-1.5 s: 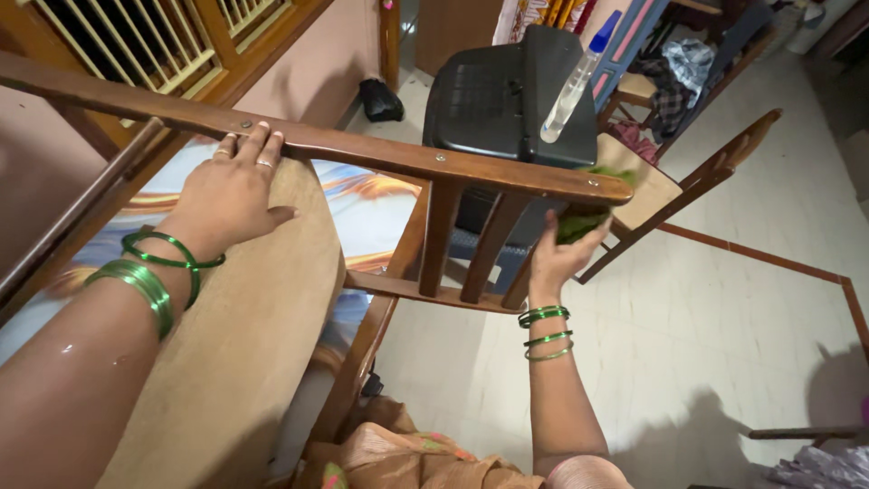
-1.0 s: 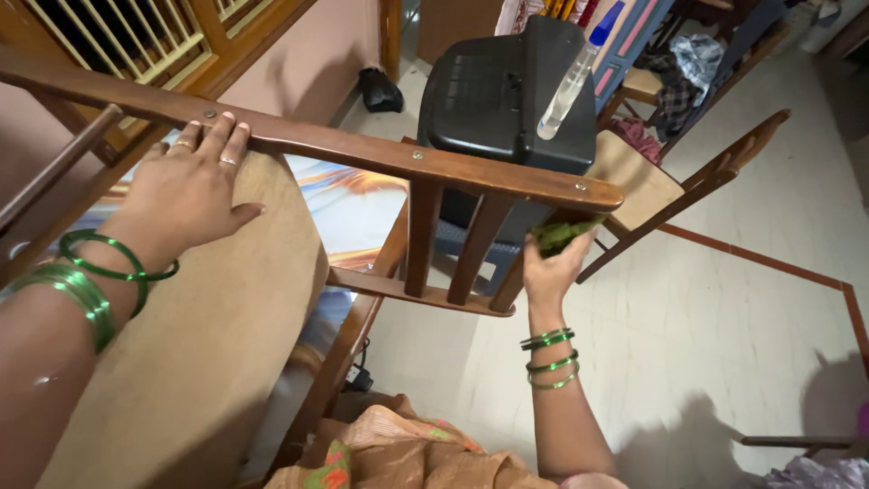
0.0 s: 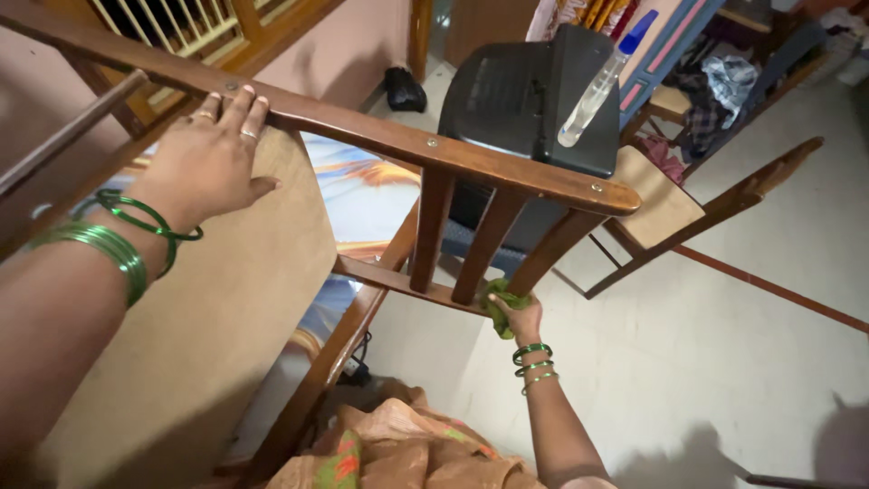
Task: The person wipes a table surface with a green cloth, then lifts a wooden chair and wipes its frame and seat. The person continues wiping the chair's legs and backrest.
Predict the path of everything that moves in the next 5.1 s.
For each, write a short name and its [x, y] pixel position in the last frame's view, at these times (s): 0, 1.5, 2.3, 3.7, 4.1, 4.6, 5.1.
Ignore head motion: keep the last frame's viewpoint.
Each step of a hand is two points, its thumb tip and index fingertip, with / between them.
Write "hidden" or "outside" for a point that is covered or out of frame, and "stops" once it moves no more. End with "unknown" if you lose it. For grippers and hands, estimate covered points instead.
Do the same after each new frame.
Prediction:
green cloth: [501, 304] [578, 246] [594, 230] [531, 284] [545, 269] [544, 267] [559, 246]
left hand: [273, 181]/[254, 94] [273, 192]/[250, 103] [274, 188]/[250, 100] [274, 194]/[252, 106] [274, 195]/[252, 104] [275, 195]/[254, 106] [272, 203]/[268, 108]
right hand: [491, 295]/[510, 287] [536, 223]/[597, 211] [540, 217]/[600, 186] [506, 270]/[521, 271] [516, 255]/[542, 256] [519, 248]/[543, 246] [527, 229]/[559, 217]

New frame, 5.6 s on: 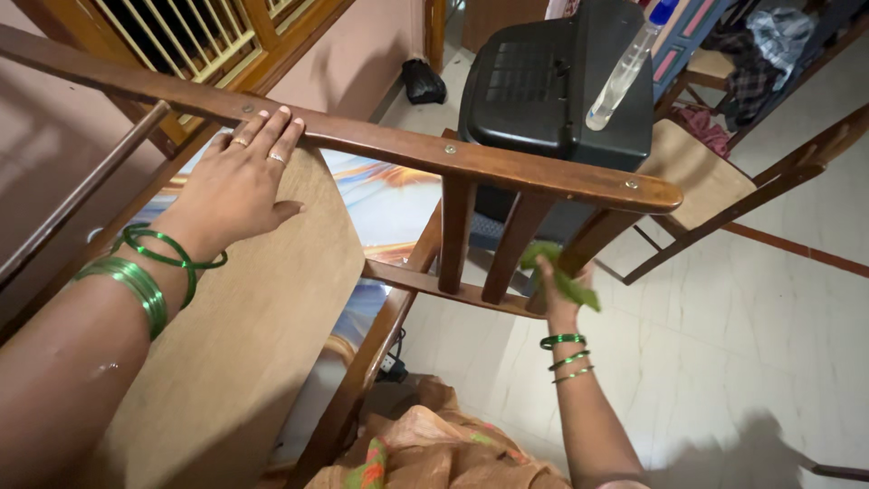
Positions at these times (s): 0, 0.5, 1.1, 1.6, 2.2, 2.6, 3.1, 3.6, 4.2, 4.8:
green cloth: [561, 274] [620, 233] [539, 294] [606, 241] [539, 344] [547, 261] [525, 228] [528, 236] [551, 223] [505, 287]
right hand: [535, 256]/[559, 252] [565, 214]/[617, 178] [521, 281]/[536, 271] [564, 215]/[610, 193] [518, 333]/[532, 325] [546, 261]/[585, 234] [496, 219]/[539, 204] [502, 234]/[525, 226] [511, 214]/[549, 194] [477, 280]/[502, 278]

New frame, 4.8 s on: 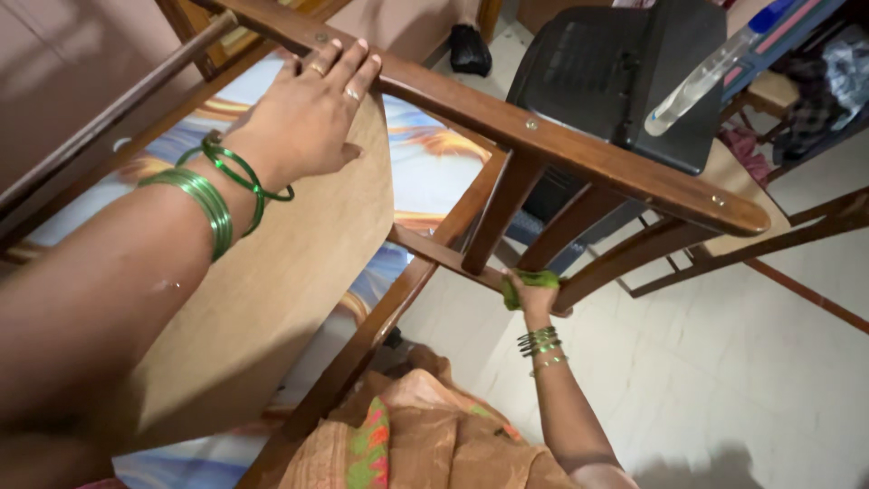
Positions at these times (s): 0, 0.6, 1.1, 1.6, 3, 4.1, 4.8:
green cloth: [530, 285] [546, 271] [594, 243] [529, 299] [543, 214] [495, 262] [542, 220]
left hand: [354, 163]/[370, 63] [359, 164]/[374, 67] [359, 174]/[371, 78] [356, 175]/[368, 79] [343, 185]/[362, 100] [345, 181]/[352, 93] [342, 176]/[348, 79]
right hand: [502, 273]/[527, 276] [518, 253]/[539, 255] [555, 214]/[578, 215] [503, 281]/[529, 282] [516, 192]/[546, 192] [473, 230]/[499, 229] [524, 193]/[532, 183]

